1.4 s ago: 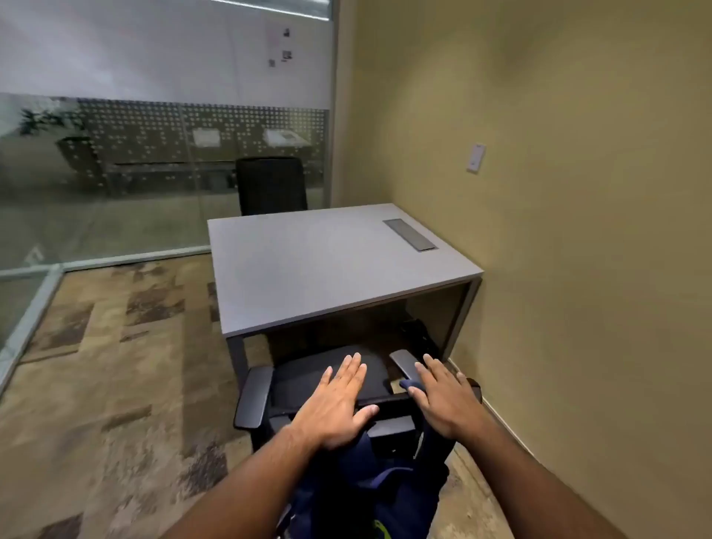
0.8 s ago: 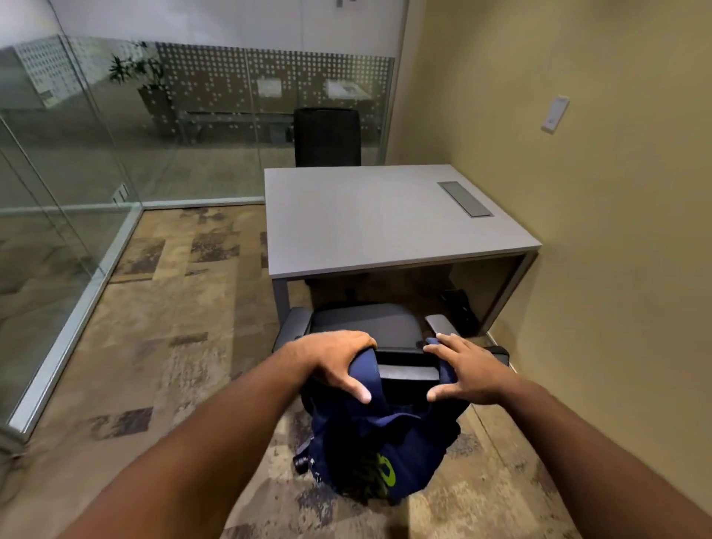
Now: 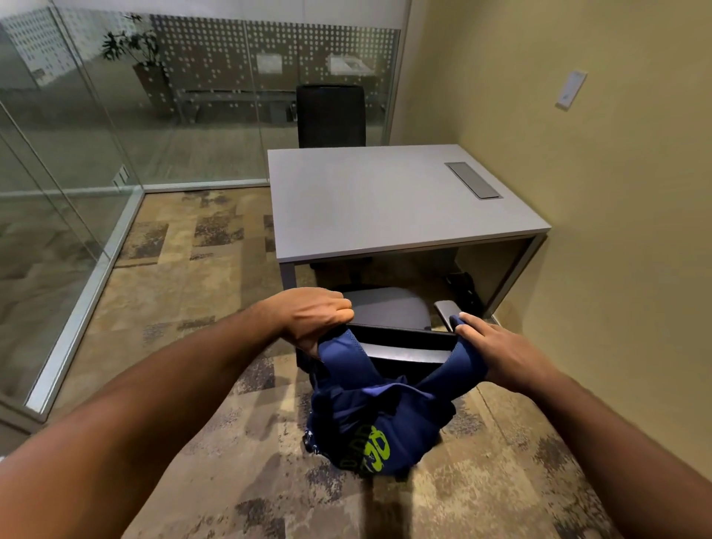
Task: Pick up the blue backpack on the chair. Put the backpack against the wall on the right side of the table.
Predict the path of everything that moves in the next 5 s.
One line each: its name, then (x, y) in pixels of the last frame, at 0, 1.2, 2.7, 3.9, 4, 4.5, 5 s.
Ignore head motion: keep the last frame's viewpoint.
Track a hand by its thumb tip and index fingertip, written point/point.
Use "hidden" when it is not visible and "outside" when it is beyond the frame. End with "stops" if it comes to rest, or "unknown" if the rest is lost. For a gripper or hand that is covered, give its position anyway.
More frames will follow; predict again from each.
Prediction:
blue backpack with green lettering: (380, 422) (471, 444) (501, 469) (603, 385) (604, 375) (586, 330) (577, 283)
left hand: (328, 359)/(335, 322) (425, 436)/(419, 369) (507, 389)/(514, 387) (587, 325)/(589, 319) (585, 314)/(589, 309) (577, 273)/(579, 267) (561, 241)/(564, 239)
right hand: (471, 374)/(450, 321) (518, 370)/(511, 338) (569, 432)/(559, 425) (659, 356)/(640, 339) (655, 342)/(638, 329) (633, 293)/(617, 283) (612, 252)/(601, 248)

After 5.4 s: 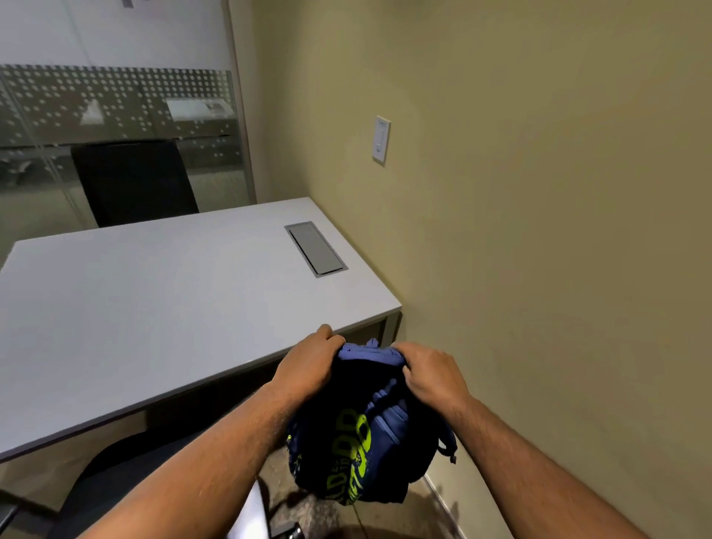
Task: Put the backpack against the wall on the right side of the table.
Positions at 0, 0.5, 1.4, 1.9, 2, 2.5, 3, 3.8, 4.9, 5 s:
blue backpack with green lettering: (365, 428) (360, 333) (351, 232) (357, 249) (357, 252) (358, 250) (358, 244) (363, 227) stops
left hand: (337, 355)/(342, 349) (336, 232)/(344, 221) (340, 123)/(349, 116) (350, 148)/(356, 143) (346, 153)/(354, 148) (355, 173)/(358, 142) (355, 167)/(353, 143) (351, 246)/(339, 222) (240, 347)/(224, 311) (226, 366)/(208, 327)
right hand: (405, 362)/(395, 355) (406, 240)/(401, 235) (375, 135)/(377, 141) (379, 159)/(385, 154) (382, 171)/(386, 153) (377, 177)/(387, 149) (377, 177)/(391, 153) (376, 242)/(386, 214) (294, 338)/(315, 297) (282, 349)/(303, 306)

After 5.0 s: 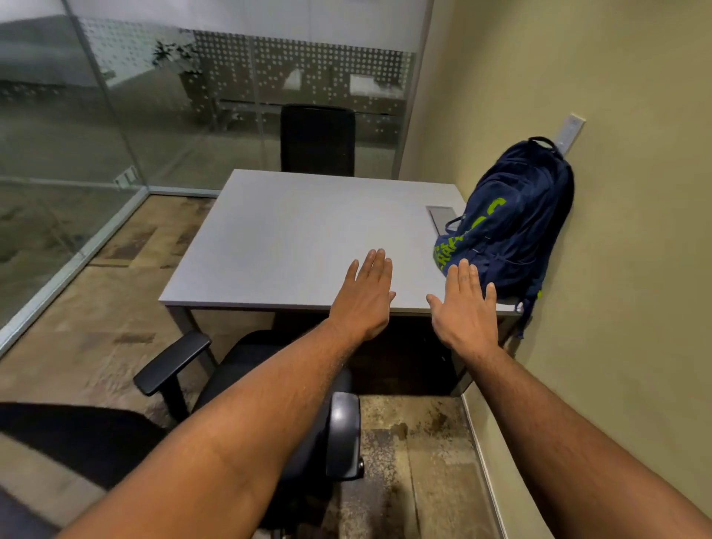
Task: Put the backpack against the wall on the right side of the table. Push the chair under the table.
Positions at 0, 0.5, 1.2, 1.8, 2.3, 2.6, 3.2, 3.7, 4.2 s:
black office chair with armrests: (239, 417) (239, 417) (239, 417) (239, 417) (239, 417) (239, 417) (239, 417) (261, 430) (259, 425)
left hand: (391, 288)/(385, 256) (328, 320)/(320, 285) (245, 311)/(247, 274) (174, 336)/(186, 297) (136, 381)/(150, 336) (87, 438)/(107, 385) (30, 482)/(68, 426) (35, 470)/(68, 452) (65, 450)/(91, 435)
right hand: (433, 292)/(459, 265) (380, 318)/(403, 287) (289, 314)/(324, 287) (201, 341)/(246, 313) (166, 384)/(215, 352) (140, 439)/(192, 404) (107, 496)/(174, 466) (123, 499)/(133, 527) (149, 476)/(170, 497)

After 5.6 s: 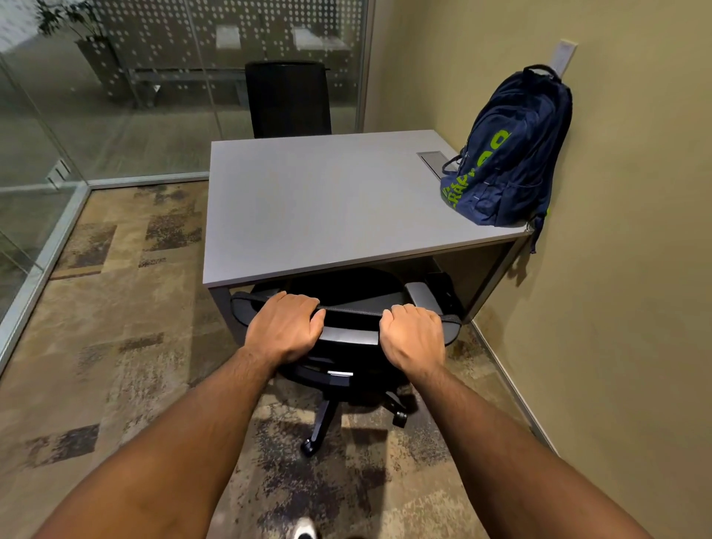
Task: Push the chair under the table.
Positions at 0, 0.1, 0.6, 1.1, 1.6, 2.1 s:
black office chair with armrests: (347, 342) (348, 336) (360, 303) (377, 279) (402, 263) (407, 251)
left hand: (320, 309)/(315, 306) (321, 302)/(316, 299) (338, 265)/(329, 271) (357, 241)/(348, 244) (383, 238)/(366, 234) (383, 228)/(366, 225)
right hand: (392, 313)/(396, 333) (393, 306)/(397, 326) (404, 265)/(407, 278) (417, 237)/(420, 250) (436, 227)/(433, 226) (434, 220)/(431, 221)

